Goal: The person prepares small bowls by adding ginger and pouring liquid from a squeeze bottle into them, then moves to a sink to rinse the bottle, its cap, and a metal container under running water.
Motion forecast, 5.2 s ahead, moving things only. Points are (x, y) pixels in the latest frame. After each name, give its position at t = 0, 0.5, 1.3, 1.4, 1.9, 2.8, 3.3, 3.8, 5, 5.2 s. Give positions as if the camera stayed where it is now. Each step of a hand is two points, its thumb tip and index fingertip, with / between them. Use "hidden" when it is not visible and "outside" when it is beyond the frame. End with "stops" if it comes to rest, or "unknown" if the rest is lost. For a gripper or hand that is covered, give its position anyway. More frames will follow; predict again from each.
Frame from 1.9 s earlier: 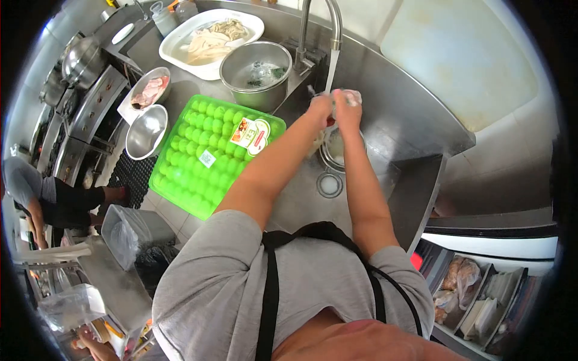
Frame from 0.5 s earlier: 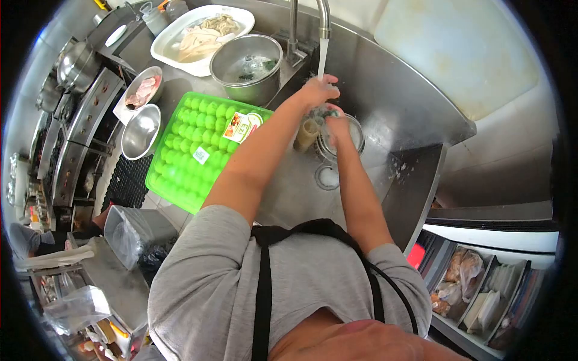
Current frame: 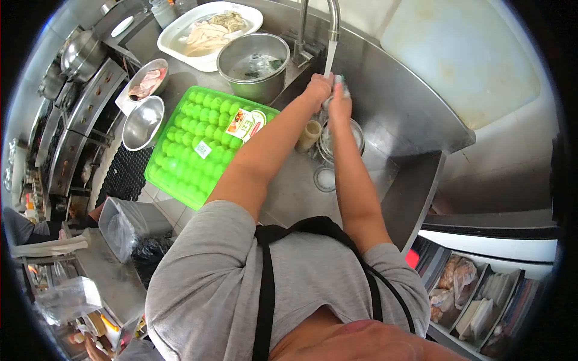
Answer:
translucent squeeze bottle cap: (329, 82) (328, 94) (331, 86) (335, 77) (327, 90) (318, 95) (328, 95) (329, 87) (270, 100) (259, 103)
green and silver scrubbing sponge: (341, 85) (350, 90) (355, 88) (355, 85) (347, 89) (346, 103) (346, 130) (319, 111) (359, 102) (319, 71)
left hand: (329, 71)/(330, 81) (324, 81)/(336, 90) (332, 80)/(324, 75) (340, 84)/(334, 79) (329, 82)/(331, 88) (317, 76)/(323, 96) (337, 86)/(337, 83) (336, 73)/(332, 76) (309, 121)/(311, 94) (257, 114)/(252, 87)
right hand: (333, 87)/(330, 89) (347, 93)/(346, 89) (348, 77)/(341, 81) (349, 75)/(341, 80) (348, 81)/(352, 80) (349, 99)/(348, 97) (348, 124)/(349, 119) (329, 95)/(321, 89) (356, 110)/(358, 94) (324, 80)/(323, 61)

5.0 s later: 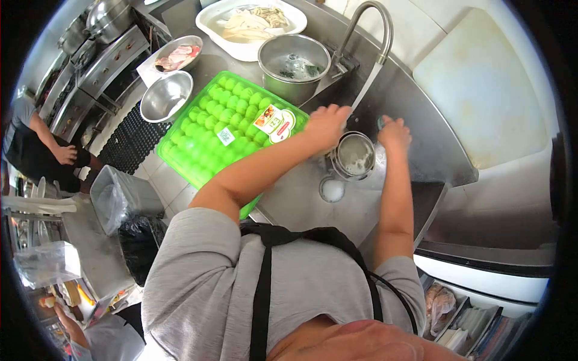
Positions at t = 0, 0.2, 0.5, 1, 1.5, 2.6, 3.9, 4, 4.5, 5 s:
translucent squeeze bottle cap: (300, 103) (290, 104) (272, 114) (254, 107) stops
green and silver scrubbing sponge: (383, 124) (359, 88) (289, 69) (332, 69) (366, 129) (331, 148) (344, 115) (333, 144) (353, 97) (387, 106)
translucent plastic squeeze bottle: (323, 146) (323, 146) (323, 146) (323, 146) (326, 139) (329, 142) (337, 144) (331, 143) (336, 144) (331, 130)
left hand: (338, 131)/(344, 107) (290, 113)/(292, 86) (274, 117)/(263, 89) (340, 174)/(326, 163) (332, 147)/(317, 135) (325, 118)/(344, 128) (330, 121)/(347, 133) (325, 122)/(342, 132) (330, 128)/(340, 136) (337, 142)/(327, 120)
right hand: (379, 130)/(383, 116) (362, 97)/(364, 80) (295, 76)/(294, 69) (333, 67)/(331, 51) (375, 130)/(371, 113) (329, 153)/(334, 143) (343, 127)/(344, 116) (338, 150)/(335, 138) (352, 92)/(357, 83) (385, 97)/(389, 94)

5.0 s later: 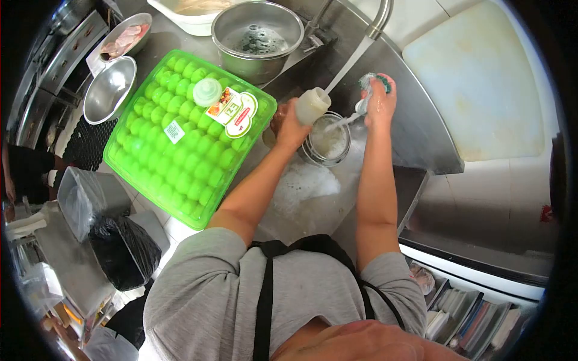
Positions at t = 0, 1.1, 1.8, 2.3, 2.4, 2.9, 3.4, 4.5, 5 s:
green and silver scrubbing sponge: (372, 88) (339, 90) (337, 100) (331, 89) (333, 86) (299, 17) (272, 39) (341, 109) (319, 84)
translucent plastic squeeze bottle: (302, 114) (308, 140) (314, 144) (321, 143) (318, 143) (323, 151) (316, 138) (316, 139) (310, 137)
left hand: (308, 127)/(297, 101) (313, 123)/(309, 124) (325, 137)/(323, 119) (323, 124)/(325, 124) (323, 122)/(328, 124) (317, 123)/(329, 132) (306, 109)/(324, 120) (311, 110)/(328, 124) (319, 115)/(313, 111)
right hand: (372, 78)/(375, 75) (343, 87)/(347, 69) (346, 92)/(338, 91) (329, 80)/(327, 80) (330, 79)/(331, 76) (283, 27)/(295, 10) (266, 33)/(257, 24) (332, 110)/(338, 100) (315, 81)/(321, 79)

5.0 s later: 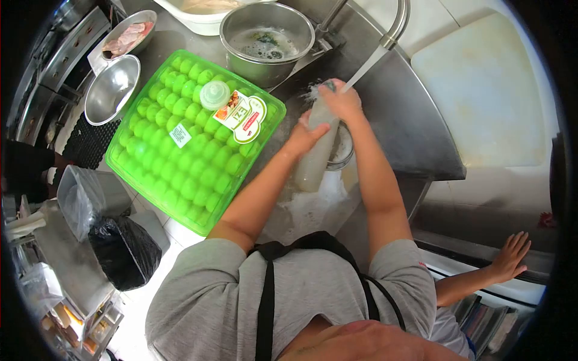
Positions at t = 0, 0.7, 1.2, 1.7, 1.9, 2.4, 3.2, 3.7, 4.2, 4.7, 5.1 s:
translucent squeeze bottle cap: (214, 95) (214, 95) (214, 95) (214, 95) (214, 95) (214, 95) (214, 95) (214, 95) (245, 84) (283, 73) (372, 89)
green and silver scrubbing sponge: (326, 88) (337, 92) (329, 135) (341, 94) (319, 51) (275, 45) stops
translucent plastic squeeze bottle: (317, 143) (322, 130) (351, 90) (321, 138) (316, 146) (324, 114) (359, 96) (325, 121) (351, 103) (339, 102) (372, 156)
curved steel faucet spout: (403, 9) (403, 9) (403, 9) (403, 9) (403, 9) (403, 9) (418, 22) (425, 27) stops
left hand: (328, 121)/(320, 117) (333, 102)/(328, 102) (365, 94)/(341, 66) (332, 116)/(315, 105) (338, 127)/(314, 108) (338, 115)/(318, 81) (410, 58)/(395, 49) (358, 130)/(334, 104) (266, 85)/(243, 55) (293, 81)/(284, 51) (374, 72)/(377, 84)
right hand: (324, 86)/(329, 84) (339, 93)/(346, 83) (347, 127)/(341, 121) (338, 94)/(343, 88) (314, 52)/(322, 40) (335, 81)/(345, 72) (386, 74)/(389, 71) (363, 111)/(344, 100) (374, 80)/(378, 76) (375, 76)/(377, 67) (378, 123)/(364, 93)

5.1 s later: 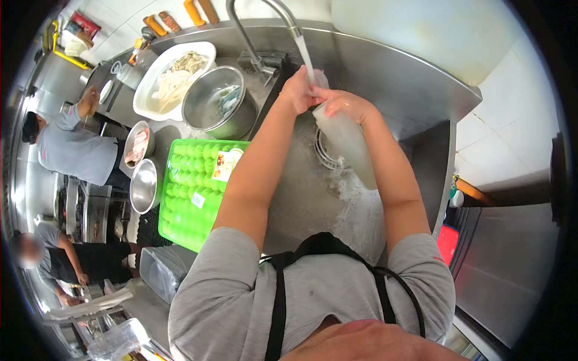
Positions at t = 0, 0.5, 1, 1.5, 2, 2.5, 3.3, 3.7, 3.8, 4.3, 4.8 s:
translucent squeeze bottle cap: (318, 81) (302, 81) (291, 100) (286, 110) (281, 120) (280, 113) (278, 102) (303, 109) (299, 106) (293, 119) (288, 131)
translucent plastic squeeze bottle: (348, 143) (304, 108) (297, 82) (324, 112) (330, 75) (385, 89) (298, 73) (302, 80) (300, 76) (306, 93) (319, 83)
left hand: (306, 67)/(320, 73) (298, 72)/(297, 74) (282, 76)/(299, 85) (312, 140)/(310, 115) (278, 98)/(285, 105) (312, 74)/(331, 74) (280, 78)/(281, 89) (294, 81)/(303, 85) (302, 81)/(297, 77) (303, 173)/(296, 152) (283, 114)/(294, 119)
right hand: (327, 111)/(309, 91) (296, 93)/(312, 67) (345, 89)/(337, 81) (330, 68)/(317, 76) (299, 82)/(284, 64) (327, 107)/(327, 89) (294, 49)/(310, 32) (351, 72)/(339, 67) (344, 83)/(326, 78) (305, 72)/(305, 57) (294, 100)/(283, 78)

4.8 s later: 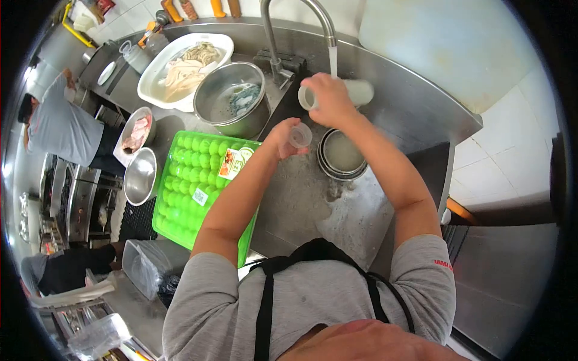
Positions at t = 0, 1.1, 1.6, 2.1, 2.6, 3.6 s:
translucent squeeze bottle cap: (300, 136) (301, 120) (301, 131) (302, 142) (328, 120) (297, 135)
translucent plastic squeeze bottle: (341, 94) (326, 95) (316, 87) (326, 113) (375, 77) (298, 103)
left hand: (298, 119)/(307, 125) (299, 95)/(305, 104) (330, 106)/(313, 85) (306, 145)/(304, 134) (322, 102)/(332, 104) (300, 111)/(291, 103)
right hand: (315, 107)/(307, 83) (324, 79)/(339, 61) (346, 99)/(327, 98) (324, 95)/(327, 69) (329, 97)/(323, 90) (346, 109)/(329, 99)

